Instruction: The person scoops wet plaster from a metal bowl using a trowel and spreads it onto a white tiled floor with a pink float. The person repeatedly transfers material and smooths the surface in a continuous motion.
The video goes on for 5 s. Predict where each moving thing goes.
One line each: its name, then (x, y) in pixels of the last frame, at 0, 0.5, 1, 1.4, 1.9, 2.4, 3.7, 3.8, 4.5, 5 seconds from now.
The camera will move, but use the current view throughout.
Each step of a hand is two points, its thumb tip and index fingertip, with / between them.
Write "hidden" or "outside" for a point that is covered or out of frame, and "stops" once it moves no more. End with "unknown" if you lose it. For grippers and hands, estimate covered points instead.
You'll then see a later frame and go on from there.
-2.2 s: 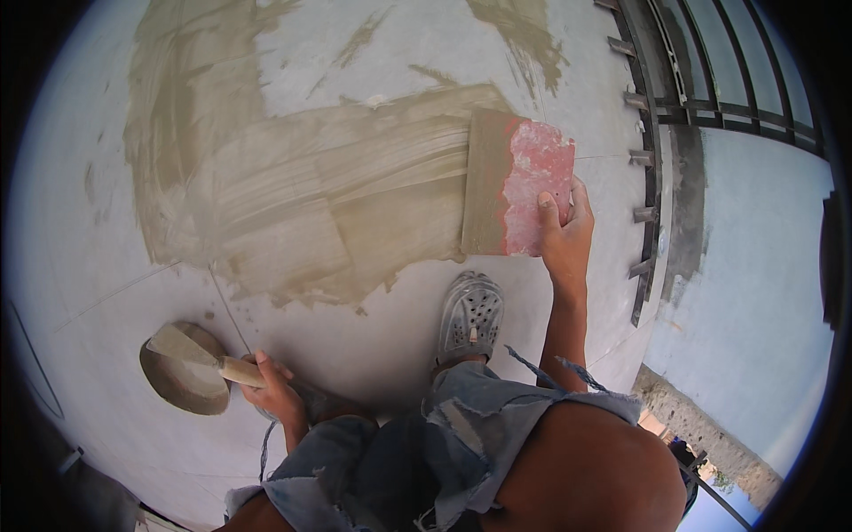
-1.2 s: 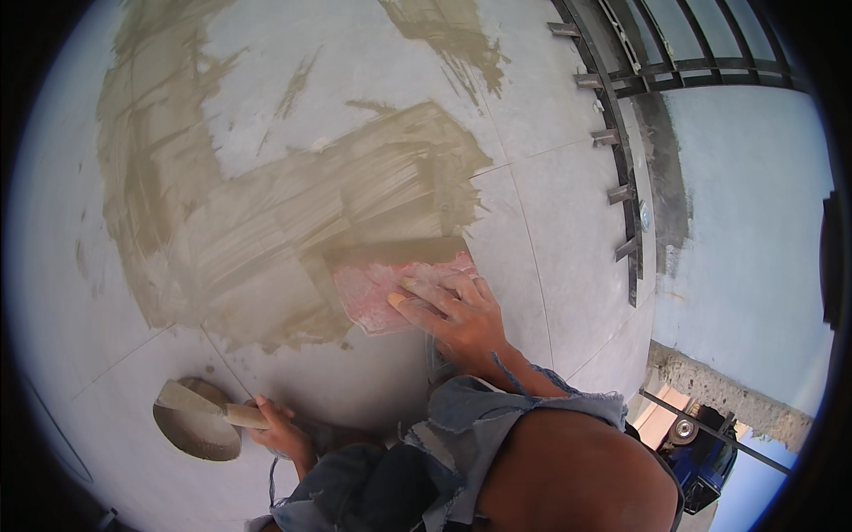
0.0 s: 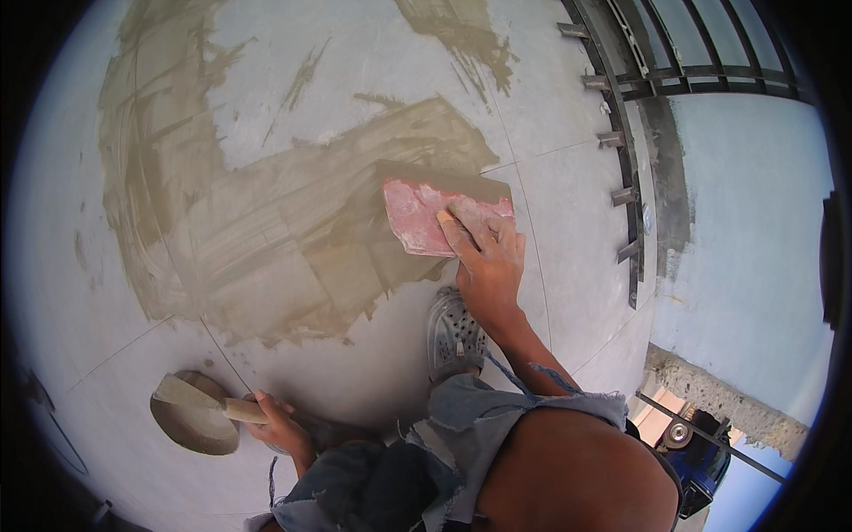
pink plastic float: (443, 209) (381, 202) (451, 243) (385, 272) (413, 201) (424, 195) (442, 248) (452, 255) (478, 222) (494, 135)
wooden-handled metal trowel: (210, 403) (211, 402) (211, 404) (211, 404) (211, 403) (211, 402) (239, 370) (239, 371) (234, 445) (321, 362)
left hand: (254, 391)/(260, 398) (255, 392)/(261, 399) (254, 393)/(261, 398) (253, 392)/(260, 399) (254, 392)/(261, 400) (253, 393)/(260, 398) (279, 383)/(277, 391) (273, 382)/(271, 389) (299, 445)/(293, 455) (378, 376)/(367, 384)
right hand: (463, 253)/(437, 220) (421, 229)/(382, 214) (484, 268)/(456, 248) (418, 310)/(391, 288) (424, 250)/(415, 199) (431, 243)/(430, 184) (478, 284)/(447, 260) (487, 288)/(461, 265) (493, 264)/(474, 236) (530, 147)/(498, 133)

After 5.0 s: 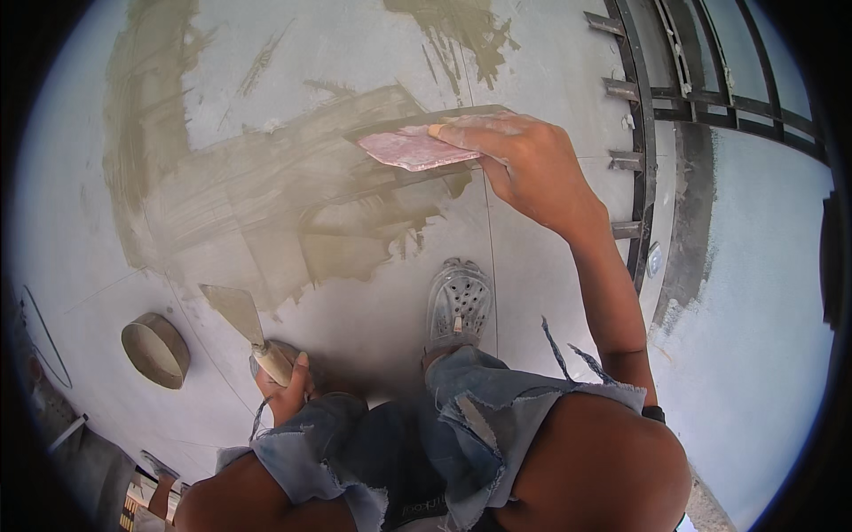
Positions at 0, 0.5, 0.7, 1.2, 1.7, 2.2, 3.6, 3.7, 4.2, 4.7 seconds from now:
pink plastic float: (429, 140) (442, 181) (446, 162) (388, 250) (399, 239) (524, 131) (525, 149) (526, 148) (507, 157) (503, 138)
wooden-handled metal trowel: (252, 334) (280, 345) (272, 345) (261, 342) (258, 342) (263, 336) (262, 333) (262, 333) (263, 330) (265, 326)
left hand: (300, 359)/(290, 362) (298, 345)/(290, 344) (295, 344)/(286, 343) (285, 341)/(284, 352) (283, 340)/(284, 352) (291, 340)/(284, 346) stops
right hand: (477, 157)/(433, 138) (498, 173)/(457, 162) (501, 196)/(464, 160) (404, 286)/(371, 251) (425, 275)/(388, 248) (532, 187)/(538, 171) (548, 139)/(554, 122) (549, 139)/(556, 121) (531, 140)/(536, 118) (525, 123)/(528, 100)

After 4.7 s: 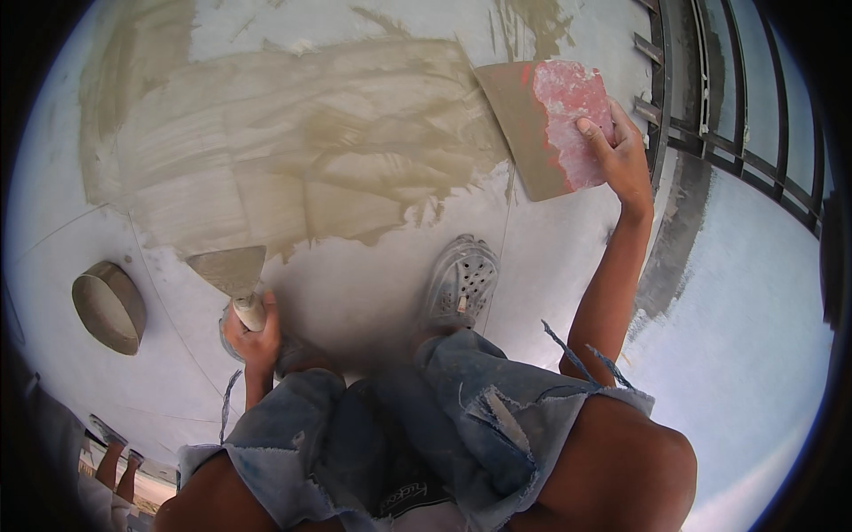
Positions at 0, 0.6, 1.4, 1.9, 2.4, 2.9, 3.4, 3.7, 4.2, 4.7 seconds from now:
pink plastic float: (549, 128) (572, 115) (567, 133) (540, 129) (472, 150) (318, 272) (278, 270) (251, 220) stops
wooden-handled metal trowel: (238, 281) (239, 282) (237, 282) (239, 277) (238, 297) (182, 326) (171, 327) (178, 318) (183, 316) (191, 311)
left hand: (267, 297)/(257, 301) (266, 294)/(258, 303) (267, 295)/(260, 303) (273, 295)/(263, 302) (270, 298)/(261, 301) (231, 306)/(234, 313) (219, 305)/(223, 312) (223, 301)/(225, 309) (225, 299)/(227, 306) (229, 297)/(232, 308)
right hand: (578, 121)/(580, 100) (606, 120)/(611, 102) (559, 180)/(575, 177) (536, 178)/(549, 178) (484, 212)/(489, 187) (343, 311)/(298, 291) (298, 297)/(252, 275) (278, 262)/(230, 238) (272, 263)/(219, 235) (308, 231)/(234, 204)

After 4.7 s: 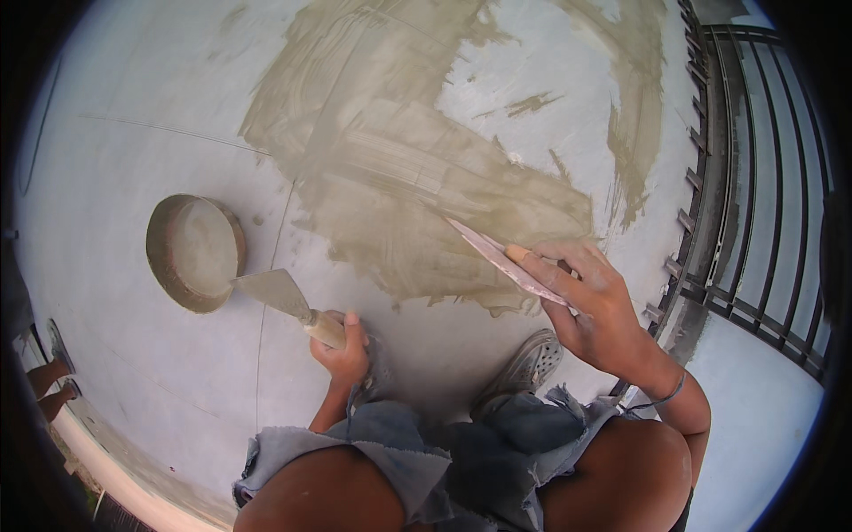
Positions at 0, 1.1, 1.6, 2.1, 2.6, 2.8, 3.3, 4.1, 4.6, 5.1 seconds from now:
pink plastic float: (510, 265) (528, 195) (484, 235) (459, 174) (397, 133) (405, 106) outside (347, 155) (355, 164) (336, 163)
wooden-handled metal trowel: (296, 306) (291, 303) (301, 302) (308, 301) (307, 306) (315, 303) (320, 309) (312, 324) (254, 332) (275, 319)
left hand: (349, 311)/(344, 322) (349, 310)/(346, 321) (354, 311)/(350, 320) (358, 310)/(354, 320) (358, 309)/(356, 322) (361, 310)/(356, 321) (363, 313)/(361, 327) (357, 320)/(355, 332) (329, 318)/(327, 328) (342, 314)/(334, 317)
right hand: (547, 289)/(521, 253) (547, 194)/(557, 171) (500, 239)/(522, 209) (475, 170)/(492, 130) (422, 134)/(433, 96) (434, 115)/(426, 99) (428, 5)/outside (352, 149)/(347, 154) (338, 210)/(333, 199) (354, 173)/(356, 173)

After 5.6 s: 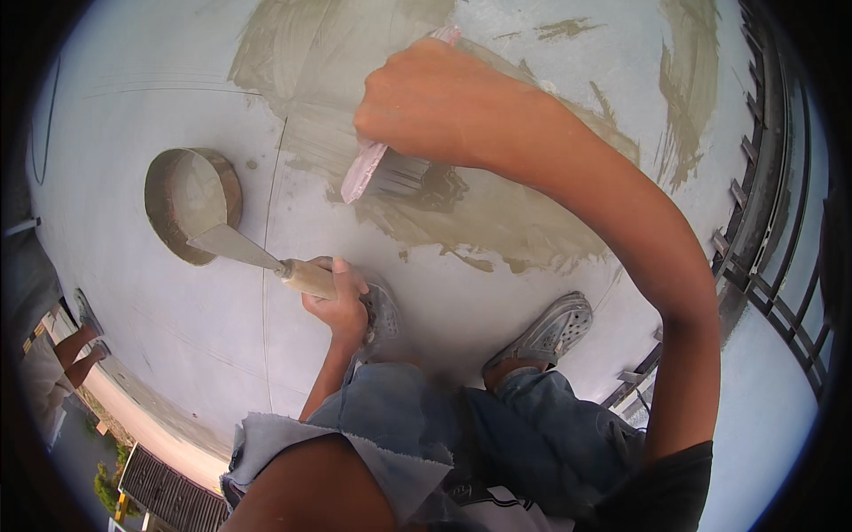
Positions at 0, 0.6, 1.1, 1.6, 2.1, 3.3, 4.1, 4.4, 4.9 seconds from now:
pink plastic float: (393, 126) (549, 189) (609, 228) (641, 289) (501, 297) (575, 269) (592, 258) (556, 255) (576, 229)
wooden-handled metal trowel: (266, 261) (266, 258) (275, 250) (261, 252) (248, 250) (246, 244) (239, 246) stops
left hand: (337, 257)/(331, 264) (337, 255)/(332, 262) (343, 251)/(340, 263) (327, 250)/(326, 259) (317, 249)/(319, 263) (310, 246)/(316, 261) (308, 245)/(312, 259) (306, 243)/(310, 259) (304, 241)/(306, 256)
right hand: (417, 128)/(419, 130) (544, 208)/(540, 206) (619, 256)/(588, 241) (657, 327)/(649, 272) (483, 322)/(480, 281) (556, 301)/(558, 260) (573, 290)/(580, 246) (532, 275)/(549, 230) (549, 236)/(578, 191)

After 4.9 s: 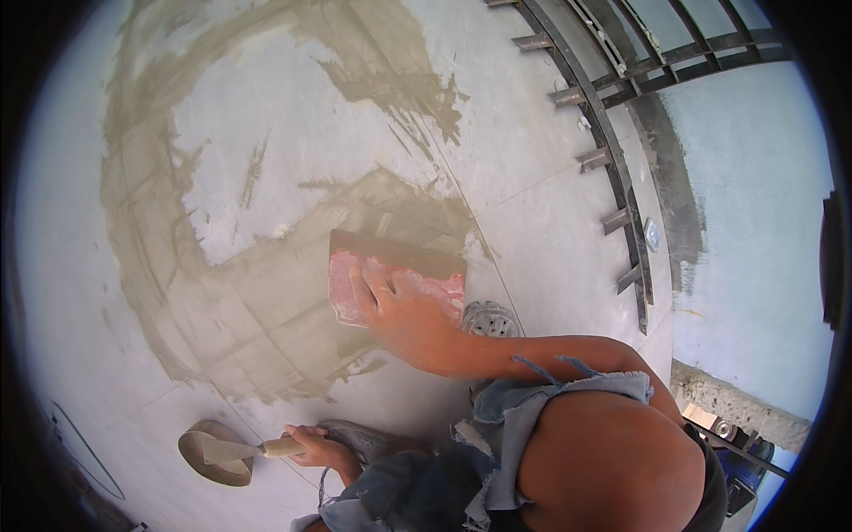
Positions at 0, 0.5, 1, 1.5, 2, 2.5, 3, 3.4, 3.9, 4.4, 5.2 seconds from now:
pink plastic float: (397, 281) (399, 242) (407, 62) (424, 105) (378, 126) (456, 49) (413, 103) (432, 150) (454, 157) (403, 244) (397, 210)
right hand: (388, 304)/(362, 264) (390, 264)/(370, 222) (436, 80)/(427, 68) (429, 98)/(431, 90) (384, 150)/(381, 136) (454, 38)/(451, 30) (446, 92)/(436, 83) (473, 143)/(455, 133) (496, 180)/(472, 161) (424, 282)/(399, 234) (388, 230)/(393, 195)

